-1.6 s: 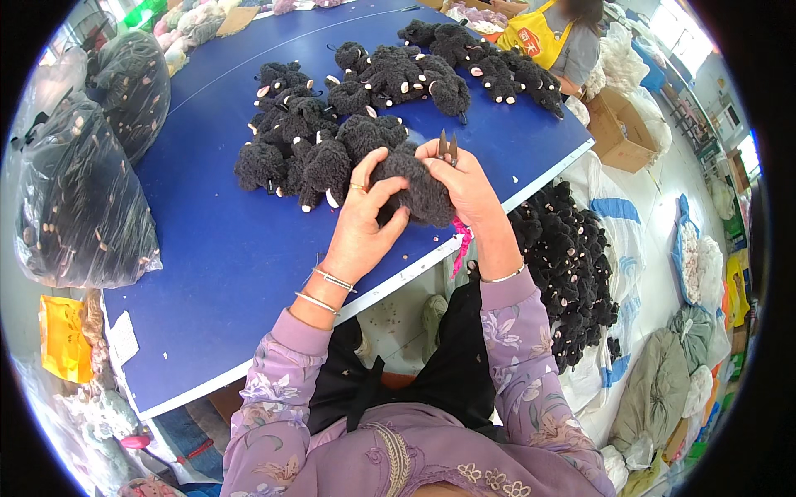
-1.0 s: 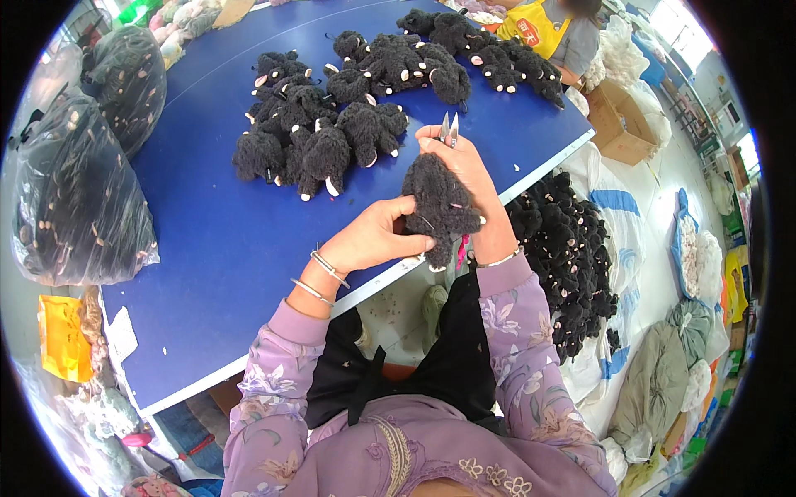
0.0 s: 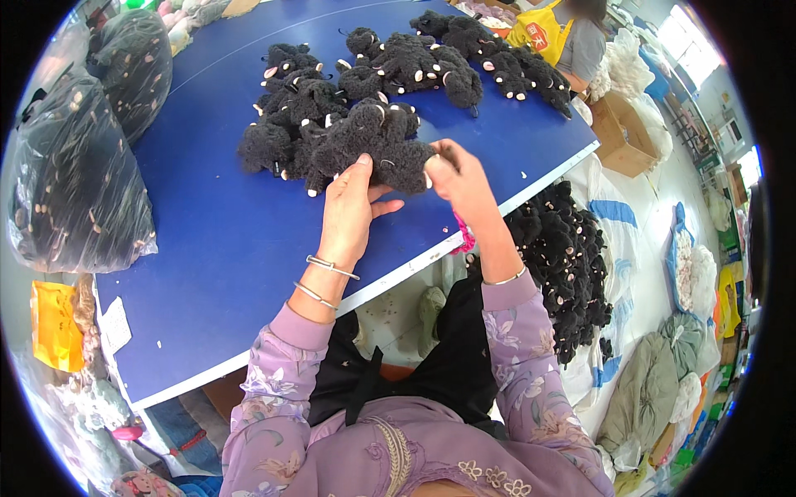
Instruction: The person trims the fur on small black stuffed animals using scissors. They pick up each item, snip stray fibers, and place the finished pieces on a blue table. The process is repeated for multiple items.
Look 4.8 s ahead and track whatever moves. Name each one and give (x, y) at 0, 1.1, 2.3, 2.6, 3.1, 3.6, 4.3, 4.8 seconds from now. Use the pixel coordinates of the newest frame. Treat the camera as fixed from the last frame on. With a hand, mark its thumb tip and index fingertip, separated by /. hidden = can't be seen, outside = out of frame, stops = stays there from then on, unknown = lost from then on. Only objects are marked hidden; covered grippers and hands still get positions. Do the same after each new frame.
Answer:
thread snips with pink cord: hidden (446, 154) (396, 176) (390, 174) (443, 161) (456, 148) (481, 136) (431, 153)
black plush lamb: (379, 154) (385, 153) (366, 149) (367, 150) (398, 187) (417, 187) (673, 291) hidden
black plush lamb: (321, 157) (321, 157) (321, 157) (321, 157) (321, 157) (321, 157) (339, 146) (387, 191)
left hand: (367, 157)/(388, 165) (378, 163)/(392, 174) (358, 160)/(374, 165) (365, 162)/(375, 173) (363, 160)/(412, 167) (404, 217)/(418, 202) (343, 172)/(322, 147) (353, 161)/(374, 161)
right hand: (424, 159)/(423, 157) (417, 161)/(420, 153) (391, 186)/(411, 187) (393, 181)/(409, 186) (422, 168)/(405, 162) (428, 149)/(416, 155) (476, 126)/(459, 137) (403, 170)/(398, 149)

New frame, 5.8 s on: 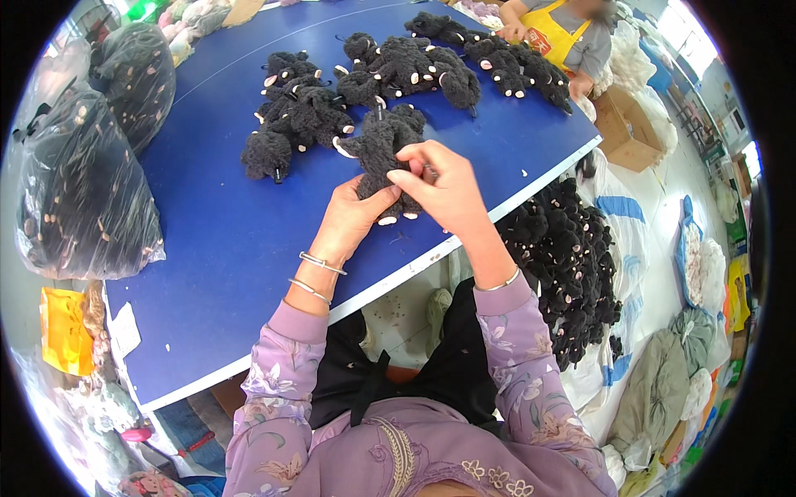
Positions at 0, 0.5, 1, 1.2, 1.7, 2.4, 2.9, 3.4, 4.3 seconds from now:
thread snips with pink cord: (436, 151) (439, 149) (453, 140) (446, 153) (427, 177) (438, 160) (401, 186) stops
black plush lamb: (383, 162) (403, 164) (409, 178) (404, 188) (366, 169) (365, 177) (354, 168) (353, 168) (360, 168)
left hand: (396, 191)/(395, 182) (397, 203)/(389, 166) (400, 189)/(400, 179) (397, 188)/(401, 180) (363, 166)/(365, 156) (369, 168)/(369, 155) (361, 161)/(360, 154) stops
right hand: (403, 169)/(410, 166) (418, 153)/(415, 165) (450, 150)/(433, 146) (423, 162)/(415, 153) (399, 185)/(407, 176) (416, 168)/(414, 176) (401, 199)/(414, 198) (397, 195)/(410, 196) (394, 190)/(407, 193)

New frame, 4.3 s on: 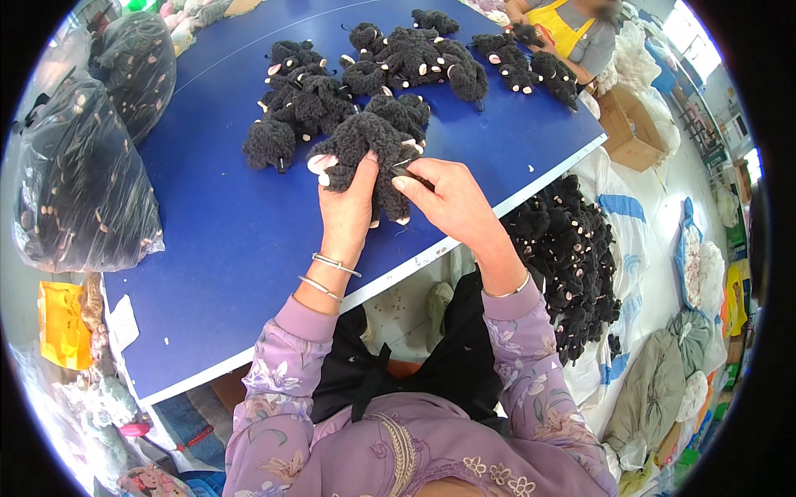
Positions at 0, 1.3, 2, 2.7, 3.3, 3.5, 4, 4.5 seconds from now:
thread snips with pink cord: (408, 173) (460, 142) (525, 124) (508, 125) (434, 154) (413, 167) (423, 155) (432, 153)
black plush lamb: (367, 159) (411, 176) (421, 166) (710, 192) hidden hidden hidden hidden
black plush lamb: (402, 113) (402, 113) (402, 113) (409, 120) (389, 180) (362, 171) (360, 162) (388, 180)
left hand: (370, 155)/(369, 142) (385, 160)/(395, 178) (407, 192)/(410, 195) (405, 152)/(389, 113) (354, 193)/(372, 170) (338, 187)/(347, 162) (342, 184)/(340, 170) (368, 204)/(361, 172)
right hand: (401, 181)/(413, 185) (429, 149)/(428, 151) (505, 111)/(489, 111) (498, 114)/(478, 123) (404, 171)/(403, 154) (387, 184)/(390, 177) (404, 161)/(400, 166) (405, 167)/(403, 162)

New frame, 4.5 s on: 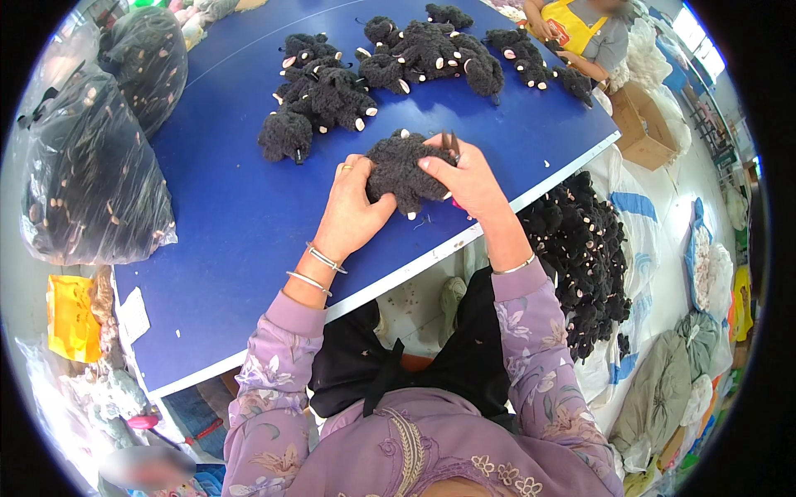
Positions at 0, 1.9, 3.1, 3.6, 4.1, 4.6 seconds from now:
thread snips with pink cord: (450, 147) (530, 131) (435, 147) (429, 153) (431, 155) (450, 140)
black plush lamb: (408, 173) (724, 156) hidden hidden hidden hidden
black plush lamb: (285, 135) (292, 126) (375, 155) (367, 165) (363, 186) (378, 182)
left hand: (385, 197)/(378, 165) (314, 134)/(297, 109) (331, 172)/(366, 136) (378, 179)/(371, 149) (362, 172)/(361, 153) (323, 152)/(351, 154)
right hand: (423, 160)/(421, 156) (538, 103)/(506, 108) (408, 157)/(403, 155) (399, 165)/(399, 163) (398, 173)/(397, 162) (426, 140)/(422, 151)

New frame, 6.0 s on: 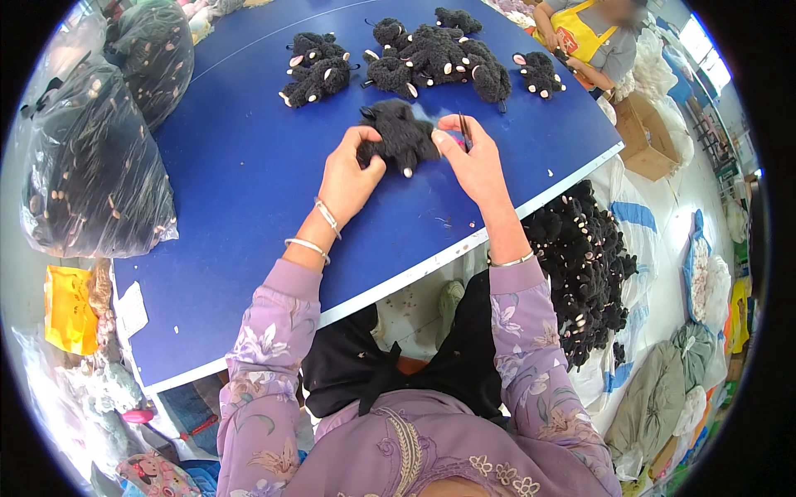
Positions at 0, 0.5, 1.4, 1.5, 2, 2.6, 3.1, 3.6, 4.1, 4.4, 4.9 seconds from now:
thread snips with pink cord: (465, 133) (451, 146) (416, 179) (417, 176) (454, 145) (418, 170) (418, 165) (437, 145) (468, 149) (468, 136) hidden
black plush lamb: (397, 137) (405, 178) (382, 174) (382, 175) (401, 209) (399, 189) (401, 189) (404, 186) (425, 168) (421, 177) (505, 113)
left hand: (377, 159)/(373, 141) (412, 191)/(388, 146) (400, 186)/(377, 168) (399, 184)/(376, 165) (407, 189)/(400, 162) (400, 183)/(385, 153) (403, 188)/(388, 154) (407, 184)/(385, 150) (365, 151)/(372, 139) (398, 177)/(398, 175) (353, 133)/(354, 124)
right hand: (435, 137)/(445, 124) (415, 170)/(423, 152) (393, 174)/(395, 162) (400, 169)/(401, 161) (437, 151)/(433, 168) (419, 175)/(425, 180) (418, 171)/(425, 177) (428, 158)/(432, 166) (440, 152)/(433, 143) (452, 140)/(438, 137) (549, 137)/(536, 125)

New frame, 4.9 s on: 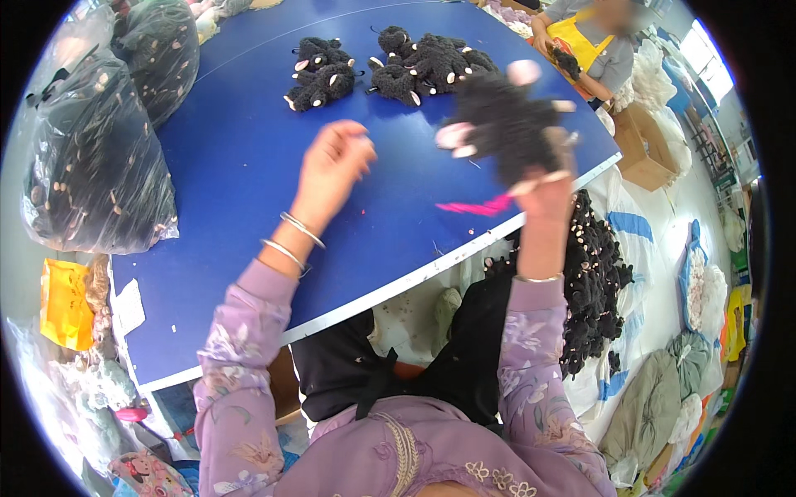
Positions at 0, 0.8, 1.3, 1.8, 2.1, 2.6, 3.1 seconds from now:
thread snips with pink cord: hidden hidden (579, 195) (517, 152) (478, 156) (472, 160) (448, 166)
black plush lamb: (507, 124) (480, 152) hidden hidden hidden hidden hidden
black plush lamb: (320, 87) (353, 81) (442, 105) (457, 132) (439, 169) (413, 185) (409, 162)
black plush lamb: (321, 53) (381, 49) (467, 70) (458, 63) stops
black plush lamb: (396, 82) (394, 99) (496, 123) (520, 122) stops
black plush lamb: (396, 41) (402, 49) (495, 70) (502, 71) stops
black plush lamb: (438, 63) (436, 73) (535, 101) (549, 101) stops
black plush lamb: (481, 65) (481, 65) (576, 112) (587, 128) (587, 128) (587, 128) hidden
left hand: (357, 139)/(358, 131) (362, 29)/(356, 27) (461, 49)/(452, 44) (445, 149)/(437, 117) (428, 174)/(405, 130) (399, 155)/(405, 155) (379, 141)/(379, 151)
right hand: (549, 148)/(536, 136) (497, 186)/(503, 160) (594, 180)/(577, 170) (498, 145)/(496, 147) (455, 156)/(455, 149) (449, 159)/(439, 154) (427, 172)/(426, 177)

